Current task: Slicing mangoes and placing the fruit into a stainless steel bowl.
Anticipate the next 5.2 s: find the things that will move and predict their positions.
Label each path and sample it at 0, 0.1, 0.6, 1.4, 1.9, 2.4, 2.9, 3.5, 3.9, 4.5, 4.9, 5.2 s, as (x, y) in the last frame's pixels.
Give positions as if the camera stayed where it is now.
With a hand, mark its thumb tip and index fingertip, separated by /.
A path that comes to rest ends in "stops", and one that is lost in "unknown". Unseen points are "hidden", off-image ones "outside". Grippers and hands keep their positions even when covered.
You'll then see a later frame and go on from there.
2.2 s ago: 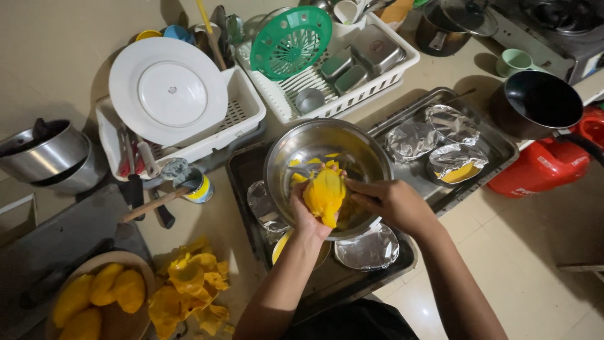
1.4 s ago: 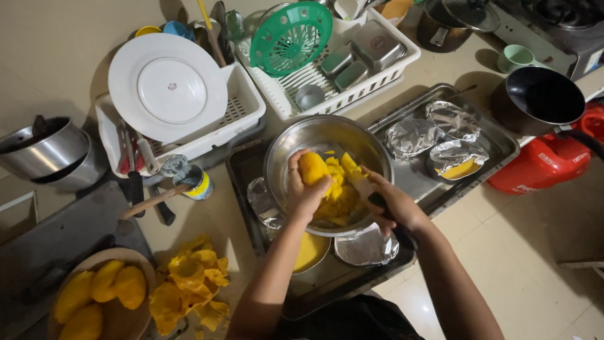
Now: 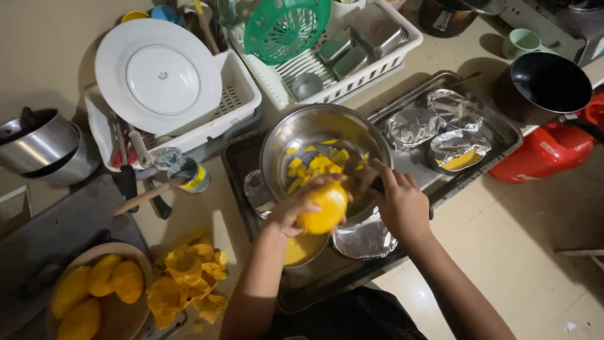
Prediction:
peeled yellow mango: (323, 208) (335, 220) (339, 218) (318, 174) (318, 173) (318, 173) (318, 172) (318, 174) stops
black-handled kitchen knife: (369, 177) (368, 176) (368, 188) (382, 175) (331, 202) (331, 200) (333, 195) (333, 195) (336, 192) (337, 189) stops
left hand: (319, 207)/(341, 177) (330, 220)/(356, 180) (338, 219)/(333, 181) (297, 157)/(323, 149) (303, 160)/(320, 147) (303, 160)/(321, 149) (305, 156)/(319, 152) (305, 156)/(320, 151) (305, 155)/(317, 152) (306, 157)/(316, 151) (302, 161)/(316, 151) (301, 161)/(317, 152)
right hand: (371, 190)/(378, 161) (365, 190)/(373, 161) (374, 204)/(381, 167) (390, 194)/(383, 179) (364, 224)/(347, 202) (363, 221)/(346, 201) (360, 213)/(347, 194) (359, 214)/(348, 195) (359, 210)/(350, 191) stops

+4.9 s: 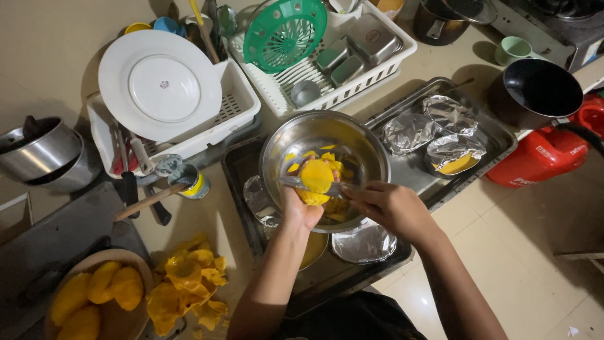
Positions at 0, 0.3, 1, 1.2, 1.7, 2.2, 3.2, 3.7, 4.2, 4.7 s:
black-handled kitchen knife: (336, 190) (337, 189) (339, 185) (340, 184) (342, 183) (347, 177) (378, 168) (347, 204) (340, 205) (340, 205)
left hand: (300, 164)/(313, 154) (299, 164)/(314, 156) (297, 165)/(313, 156) (298, 166)/(314, 157) (292, 168)/(318, 155) (302, 173)/(324, 160) (295, 170)/(324, 169) (294, 167)/(314, 159) (302, 165)/(319, 161) (300, 168)/(320, 161)
right hand: (356, 207)/(344, 189) (355, 206)/(346, 189) (355, 201)/(345, 186) (356, 203)/(348, 185) (355, 200)/(345, 182) (357, 193)/(350, 178) (381, 186)/(382, 188) (359, 227)/(361, 201) (355, 223)/(351, 195) (354, 222)/(351, 195)

